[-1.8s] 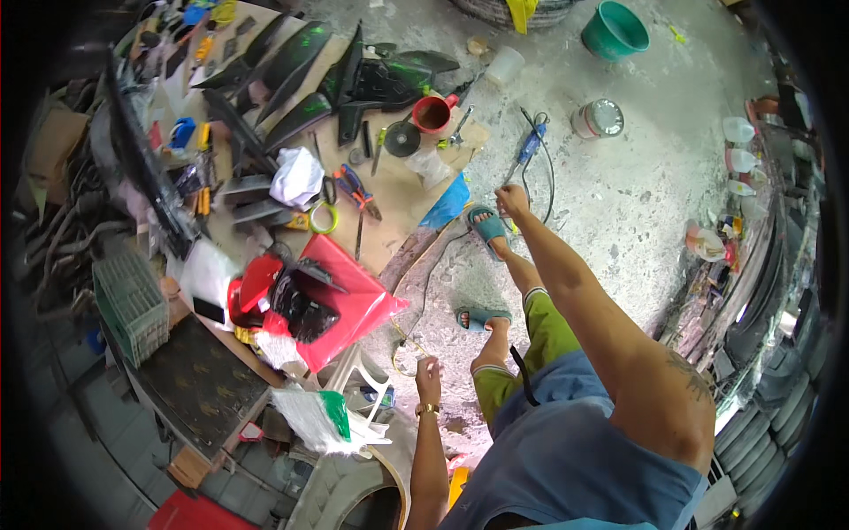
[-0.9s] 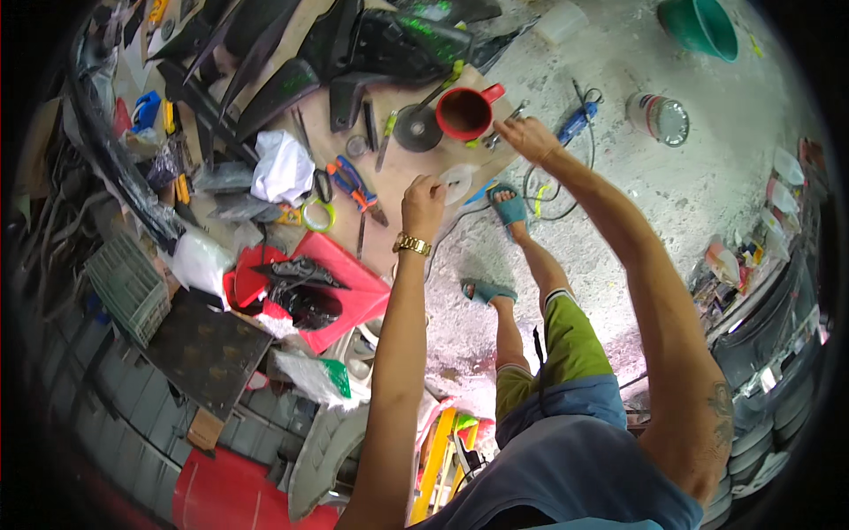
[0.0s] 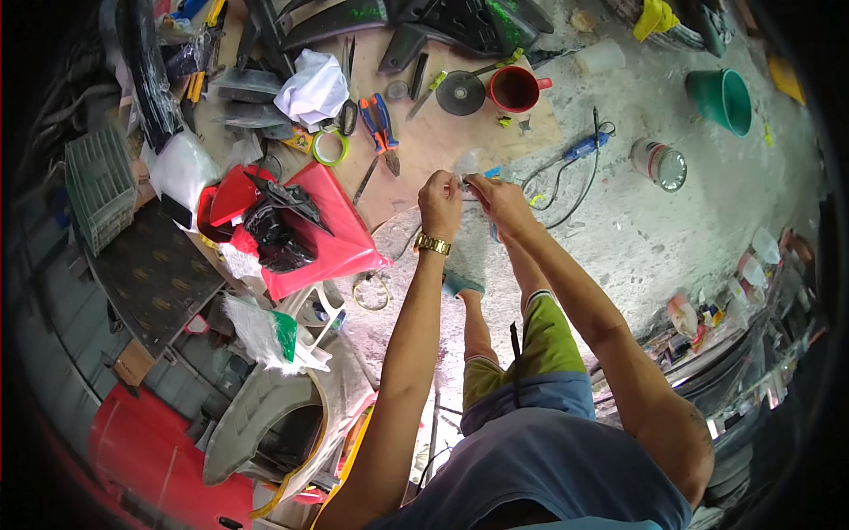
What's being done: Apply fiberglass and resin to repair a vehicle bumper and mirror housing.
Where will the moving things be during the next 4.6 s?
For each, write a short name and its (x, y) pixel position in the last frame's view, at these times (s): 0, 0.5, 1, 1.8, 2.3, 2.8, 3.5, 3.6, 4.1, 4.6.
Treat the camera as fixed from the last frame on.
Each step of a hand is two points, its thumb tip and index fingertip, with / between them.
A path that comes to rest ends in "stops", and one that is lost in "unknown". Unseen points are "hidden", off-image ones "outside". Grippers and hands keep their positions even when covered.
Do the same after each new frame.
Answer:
small clear plastic bag: (467, 168) (456, 184) (414, 205) (362, 197) (383, 190) hidden hidden hidden hidden hidden
thin dark metal file: (365, 180) (365, 180) (365, 180) (352, 168) (398, 160) hidden hidden hidden hidden hidden
left hand: (456, 176)/(454, 178) (450, 196)/(448, 194) (401, 219)/(395, 208) (350, 189)/(343, 179) (403, 255)/(434, 247) outside outside (645, 524)/(641, 517) (696, 450)/(692, 445) outside
right hand: (475, 189)/(475, 179) (483, 193)/(466, 175) (416, 203)/(414, 195) (368, 171)/(369, 165) (465, 252)/(442, 260) (598, 425)/(590, 408) (565, 401)/(560, 397) (584, 411)/(581, 405) (603, 421)/(600, 414) outside/(659, 525)

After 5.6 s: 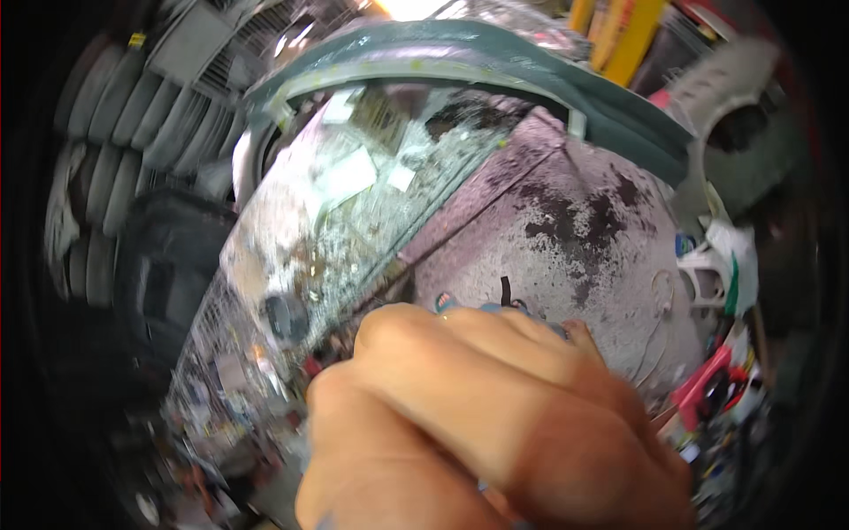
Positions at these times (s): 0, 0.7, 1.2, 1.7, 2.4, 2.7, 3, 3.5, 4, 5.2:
long white fiberglass mat strip: (345, 179) (345, 179) (345, 179) (311, 169) (392, 137) (468, 74) (486, 90) (493, 111) (476, 109) (478, 91)
left hand: (265, 420)/(296, 348) (336, 213)/(319, 202) (310, 191)/(312, 194) (280, 172)/(287, 165) (322, 127)/(328, 121) (387, 53)/(402, 39) (417, 65)/(434, 55) (412, 81)/(438, 73) (407, 80)/(417, 61) (301, 236)/(294, 213)
right hand: (563, 325)/(560, 330) (540, 252)/(540, 254) (385, 214)/(382, 207) (329, 176)/(322, 158) (472, 136)/(467, 129) (555, 62)/(553, 53) (568, 89)/(563, 79) (572, 117)/(560, 104) (522, 109)/(520, 80) (346, 186)/(340, 182)

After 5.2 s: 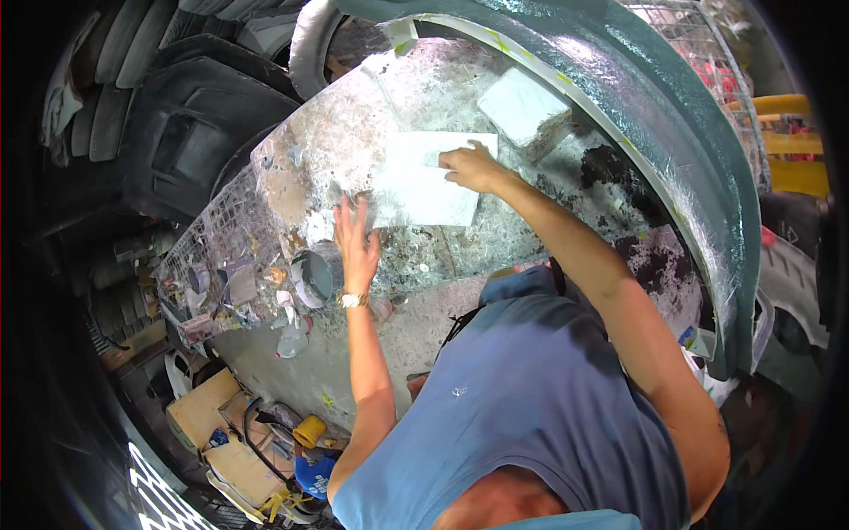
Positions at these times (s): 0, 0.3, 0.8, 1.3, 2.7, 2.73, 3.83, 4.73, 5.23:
frayed white fiberglass mat strip: (418, 196) (416, 226) (412, 235) (318, 248) (404, 162) (407, 167) (375, 173) (426, 142) (584, 59)
left hand: (372, 228)/(369, 198) (401, 212)/(392, 203) (393, 209)/(380, 220) (272, 253)/(287, 258) (455, 173)/(451, 171) (452, 172)/(452, 171) (401, 213)/(403, 208) (411, 164)/(420, 140) (531, 16)/(559, 16)
right hand: (450, 172)/(441, 157) (429, 201)/(423, 189) (409, 196)/(413, 192) (410, 130)/(410, 116) (447, 158)/(450, 162) (447, 159)/(450, 162) (430, 159)/(434, 161) (462, 196)/(471, 170) (715, 172)/(712, 153)

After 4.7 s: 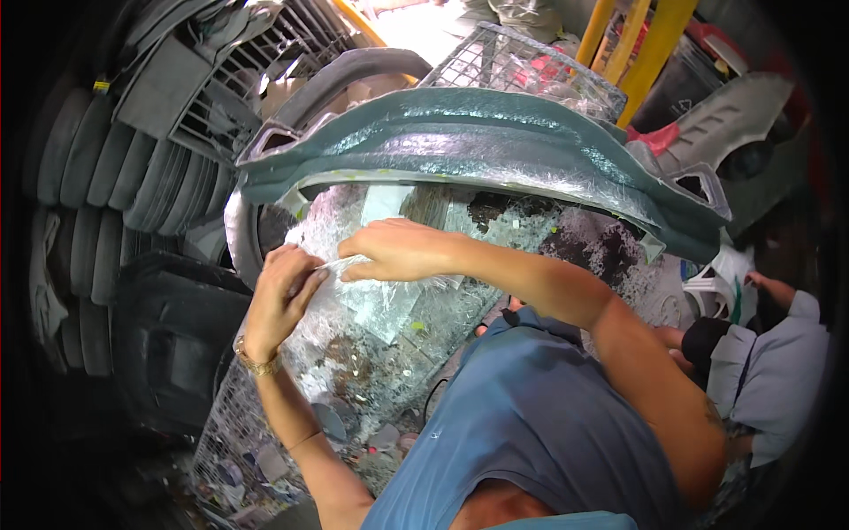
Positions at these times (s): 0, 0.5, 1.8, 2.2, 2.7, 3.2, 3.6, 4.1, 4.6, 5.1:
frayed white fiberglass mat strip: (340, 266) (414, 142) (415, 183) (424, 183) (405, 186) (416, 180) (432, 165) (404, 160) stops
torn white fiberglass mat piece: (371, 302) (371, 302) (371, 302) (371, 302) (371, 302) (371, 302) (371, 302) (376, 308) (348, 287) (312, 282)
left hand: (317, 271)/(314, 254) (343, 148)/(356, 137) (345, 179)/(358, 172) (423, 202)/(449, 172) (344, 184)/(355, 166) (342, 177)/(353, 172) (343, 181)/(361, 162) (355, 320)/(349, 312) (358, 300)/(359, 295) (333, 295)/(329, 301)
right hand: (353, 274)/(357, 259) (508, 135)/(495, 127) (518, 188)/(497, 181) (523, 163)/(492, 144) (520, 212)/(486, 180) (525, 218)/(491, 178) (513, 197)/(478, 160) (404, 300)/(408, 292) (381, 301)/(384, 295) (331, 286)/(344, 284)

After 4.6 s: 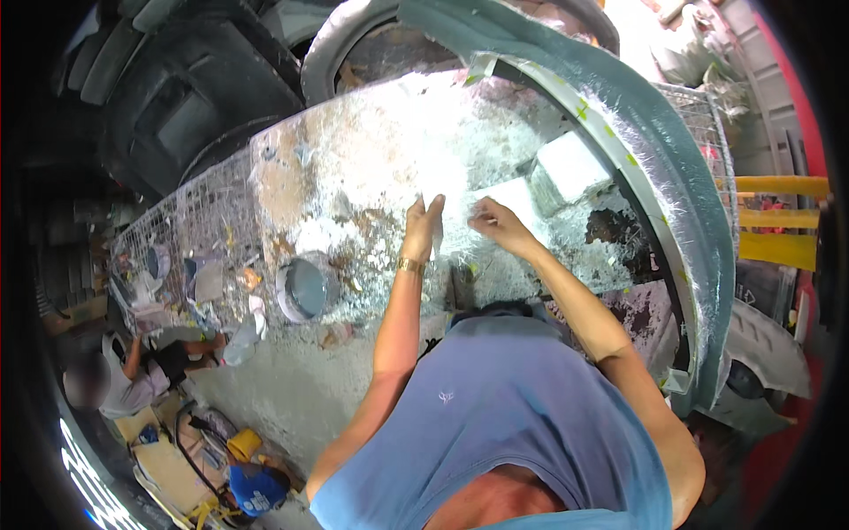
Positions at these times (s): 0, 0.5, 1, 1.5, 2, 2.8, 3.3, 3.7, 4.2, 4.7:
torn white fiberglass mat piece: (444, 179) (415, 147) (423, 149) (408, 179) (604, 109) (696, 208) (703, 210) (703, 213) (708, 199) (708, 199)
rectangular white fiberglass mat sheet: (511, 205) (511, 205) (511, 205) (511, 205) (511, 205) (511, 205) (511, 205) (511, 205) (511, 205) (490, 212)
left hand: (441, 199)/(444, 193) (430, 179)/(419, 180) (420, 171)/(434, 171) (355, 160)/(375, 153) (572, 106)/(561, 46) (694, 164)/(692, 158) (696, 184)/(719, 171) (690, 197)/(726, 182) (653, 120)/(659, 117) (491, 226)/(481, 186)
right hand: (469, 221)/(474, 217) (436, 168)/(442, 173) (446, 167)/(441, 167) (452, 218)/(464, 176) (650, 204)/(656, 181) (725, 228)/(724, 223) (726, 227)/(725, 218) (695, 251)/(693, 240) (754, 284)/(753, 257) (554, 248)/(557, 238)

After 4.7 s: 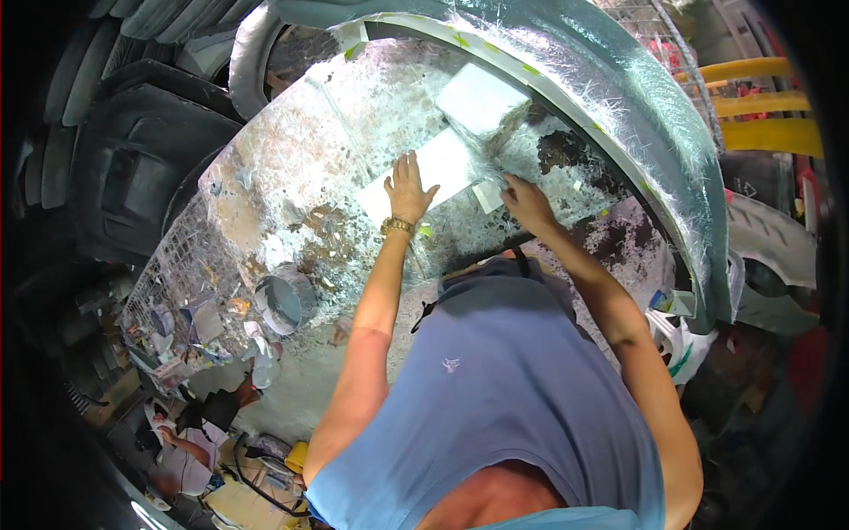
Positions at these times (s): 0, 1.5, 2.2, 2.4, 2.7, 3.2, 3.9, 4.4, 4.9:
rectangular white fiberglass mat sheet: (427, 176) (523, 266) (569, 271) (538, 261) (449, 249) (369, 177) (323, 177) (311, 152) (301, 205)
left hand: (437, 189)/(412, 154) (499, 217)/(478, 214) (537, 264)/(535, 233) (536, 247)/(530, 229) (445, 234)/(429, 207) (351, 155)/(352, 154) (264, 176)/(280, 158) (328, 157)/(330, 155) (288, 190)/(299, 171)
right hand: (504, 192)/(505, 181) (547, 242)/(543, 241) (604, 272)/(592, 274) (583, 242)/(574, 246) (467, 207)/(461, 197) (358, 140)/(368, 146) (335, 117)/(336, 126) (335, 146)/(342, 143) (348, 123)/(348, 136)

